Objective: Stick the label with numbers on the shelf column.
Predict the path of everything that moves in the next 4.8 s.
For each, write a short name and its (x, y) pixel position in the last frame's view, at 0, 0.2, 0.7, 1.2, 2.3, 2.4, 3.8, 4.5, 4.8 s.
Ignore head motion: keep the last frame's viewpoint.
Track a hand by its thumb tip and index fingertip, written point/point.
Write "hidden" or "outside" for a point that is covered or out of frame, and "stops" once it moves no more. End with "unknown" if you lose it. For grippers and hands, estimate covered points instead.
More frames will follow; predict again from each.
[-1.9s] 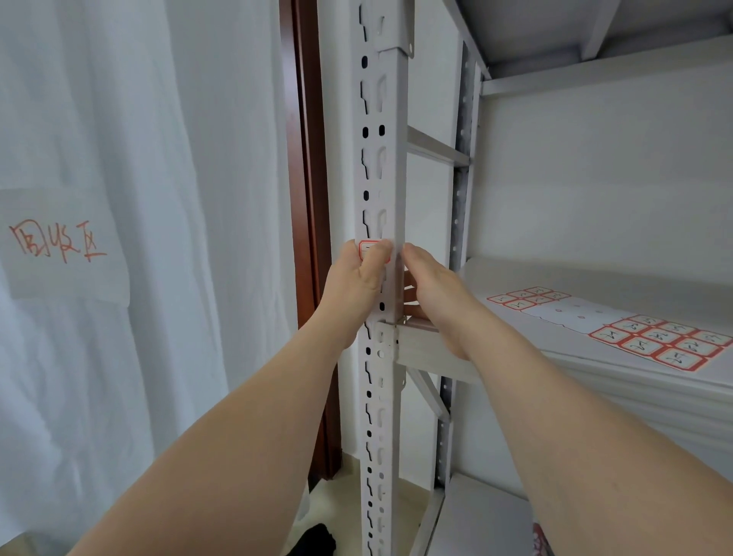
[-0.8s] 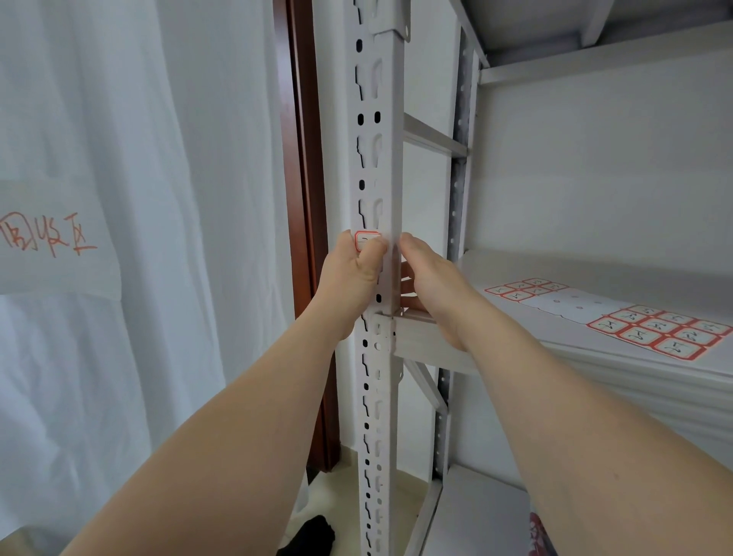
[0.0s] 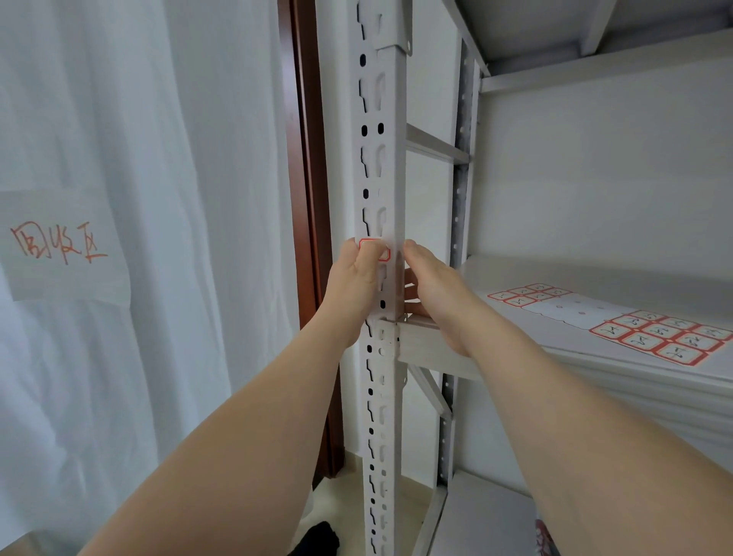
left hand: (386, 240)/(384, 255) (387, 244)/(382, 257) (386, 245)/(384, 257) (384, 245)/(377, 260) (384, 244)/(372, 250) (374, 237)/(363, 247) (367, 240)/(378, 264) (380, 236)/(379, 257) (377, 245)/(374, 267)

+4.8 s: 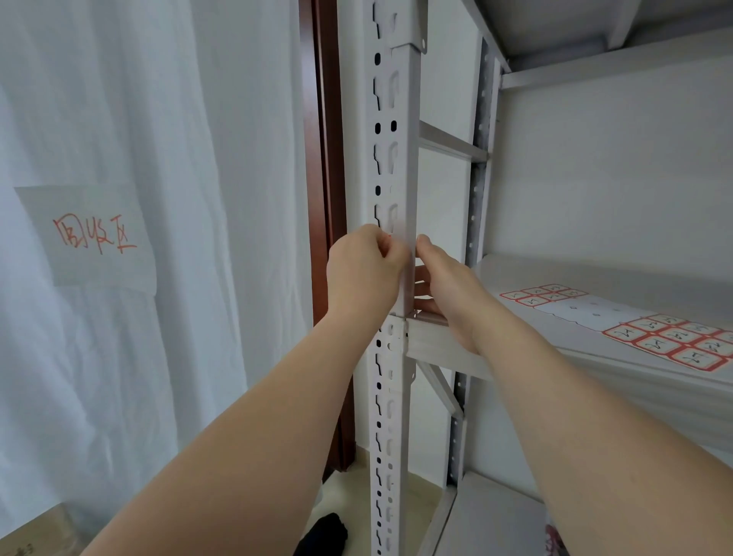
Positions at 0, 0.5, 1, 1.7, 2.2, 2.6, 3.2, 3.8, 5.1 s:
left hand: (388, 241)/(384, 262) (385, 228)/(377, 234) (406, 230)/(394, 240) (401, 220)/(382, 252) (387, 227)/(389, 250) (356, 230)/(360, 233) (396, 243)/(395, 261) (388, 241)/(392, 248) (394, 237)/(402, 251)
right hand: (418, 236)/(397, 251) (418, 232)/(396, 247) (419, 235)/(392, 249) (419, 234)/(394, 248) (416, 232)/(396, 245) (415, 232)/(394, 247) (419, 234)/(382, 247) (416, 244)/(420, 248) (381, 234)/(362, 241)

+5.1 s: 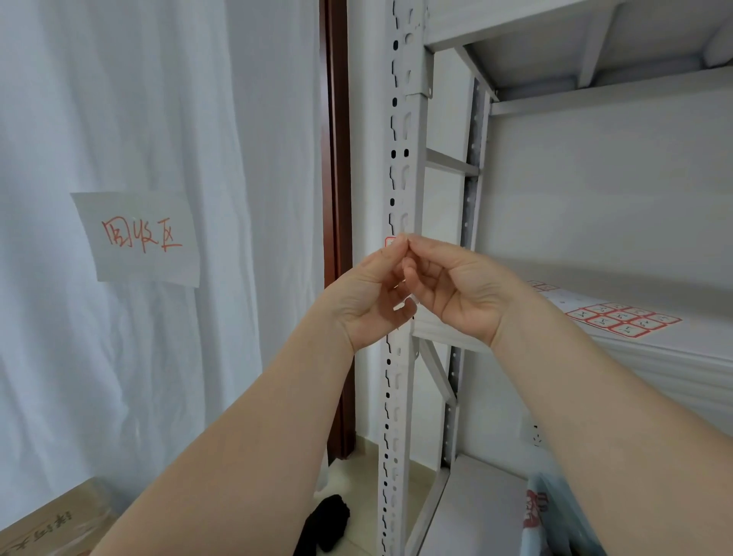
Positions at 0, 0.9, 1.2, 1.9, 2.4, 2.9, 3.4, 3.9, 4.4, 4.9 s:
left hand: (413, 238)/(415, 249) (409, 241)/(413, 249) (398, 233)/(404, 251) (403, 245)/(400, 255) (408, 249)/(401, 261) (404, 247)/(404, 259) (403, 246)/(397, 261) (404, 247)/(402, 254) (404, 243)/(397, 263) (401, 245)/(393, 264)
right hand: (403, 236)/(385, 241) (401, 254)/(393, 245) (413, 243)/(413, 244) (422, 269)/(423, 254) (420, 273)/(410, 263) stops

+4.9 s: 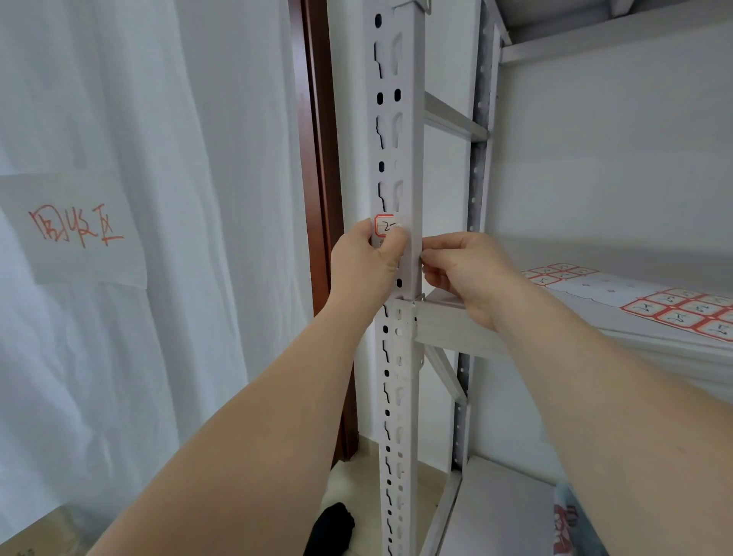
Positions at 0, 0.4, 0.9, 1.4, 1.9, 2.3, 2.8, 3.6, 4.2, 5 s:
tiny torn label scrap: hidden hidden hidden hidden hidden hidden hidden hidden (394, 234) (379, 223)
left hand: (395, 225)/(386, 250) (399, 224)/(397, 251) (398, 228)/(403, 243) (396, 228)/(395, 251) (388, 228)/(387, 257) (385, 218)/(382, 244) (385, 222)/(385, 246) (356, 237)/(365, 251) (387, 235)/(402, 241) (374, 229)/(380, 231)
right hand: (422, 260)/(408, 251) (421, 261)/(407, 252) (422, 259)/(408, 250) (421, 260)/(408, 251) (422, 260)/(406, 251) (423, 261)/(407, 251) (425, 261)/(409, 255) (424, 258)/(413, 240) (392, 246)/(396, 238) (377, 227)/(373, 226)

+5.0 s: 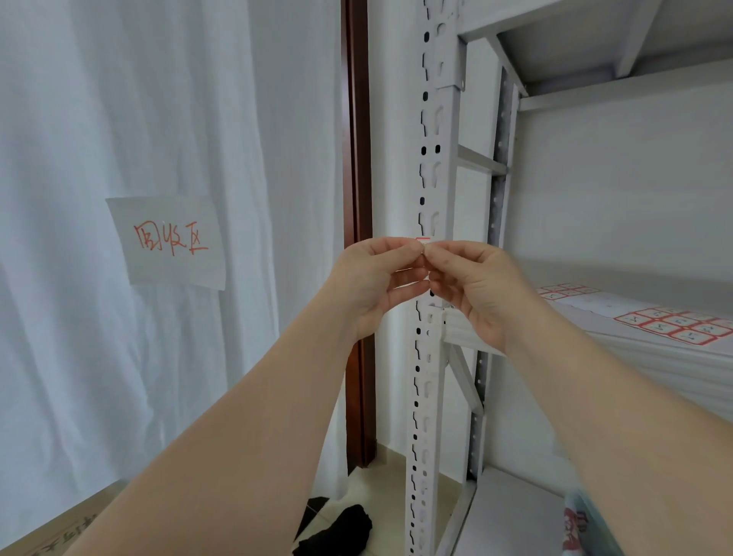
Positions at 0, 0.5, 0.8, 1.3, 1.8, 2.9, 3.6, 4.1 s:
tiny torn label scrap: (425, 245) (433, 243) (442, 244) (480, 274) (488, 272) (456, 271) (427, 238) (445, 243)
left hand: (421, 250)/(427, 251) (429, 247)/(435, 245) (443, 252)/(447, 251) (477, 281)/(477, 278) (490, 280)/(485, 271) (447, 271)/(460, 260) (405, 245)/(448, 248) (416, 249)/(428, 254)
right hand: (424, 248)/(419, 247) (433, 242)/(424, 244) (442, 245)/(429, 247) (472, 269)/(470, 282) (487, 277)/(480, 276) (449, 273)/(450, 274) (430, 241)/(421, 234) (452, 239)/(442, 246)

